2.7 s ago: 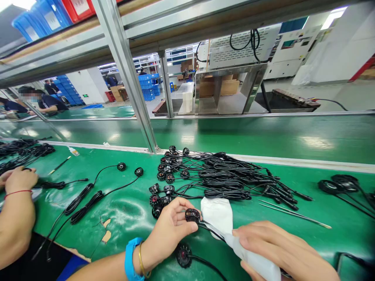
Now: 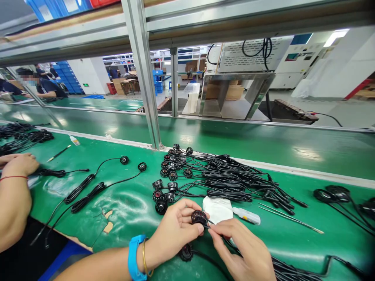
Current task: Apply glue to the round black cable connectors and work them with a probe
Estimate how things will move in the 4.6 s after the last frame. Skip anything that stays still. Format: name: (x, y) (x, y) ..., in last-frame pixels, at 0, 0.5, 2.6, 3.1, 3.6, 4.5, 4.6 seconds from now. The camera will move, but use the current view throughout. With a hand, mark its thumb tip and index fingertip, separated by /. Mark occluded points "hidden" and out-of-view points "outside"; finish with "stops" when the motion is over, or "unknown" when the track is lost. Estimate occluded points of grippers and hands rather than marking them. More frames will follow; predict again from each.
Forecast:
long metal tweezer-like probe: (291, 219) (291, 219) (238, 270) (212, 276) outside outside (270, 280)
left hand: (208, 230)/(202, 215) (201, 235)/(201, 218) (201, 234)/(205, 217) (197, 236)/(206, 219) (202, 231)/(205, 216) stops
right hand: (215, 232)/(213, 235) (213, 236)/(211, 239) (220, 247)/(226, 255) (203, 242)/(201, 251) (218, 249)/(220, 259) (225, 245)/(227, 249) (232, 243)/(232, 244)

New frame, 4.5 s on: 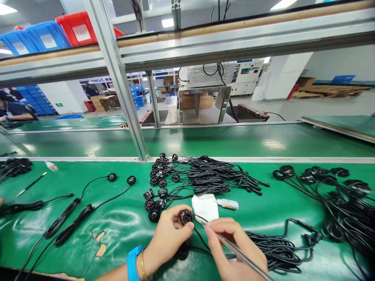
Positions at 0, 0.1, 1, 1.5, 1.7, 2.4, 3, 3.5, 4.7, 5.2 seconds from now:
round black connector with cable: (185, 217) (186, 216) (184, 213) (188, 209) (190, 212) (188, 213) (190, 213) (191, 216) (193, 220) (193, 220)
long metal tweezer-like probe: (236, 249) (237, 241) (264, 210) (275, 199) stops
left hand: (193, 225)/(194, 212) (193, 226)/(193, 213) (191, 218)/(190, 207) (195, 220)/(191, 202) (188, 222)/(192, 210) (179, 204)/(183, 199) (191, 218)/(196, 209) (191, 219)/(200, 212) (189, 222)/(197, 216) (191, 222)/(198, 216)
right hand: (208, 228)/(209, 231) (212, 225)/(213, 226) (240, 200)/(240, 197) (203, 218)/(203, 225) (202, 222)/(201, 229) (199, 226)/(201, 234) (207, 217)/(207, 225) (206, 220)/(207, 230) (203, 224)/(196, 218) (203, 223)/(196, 217)

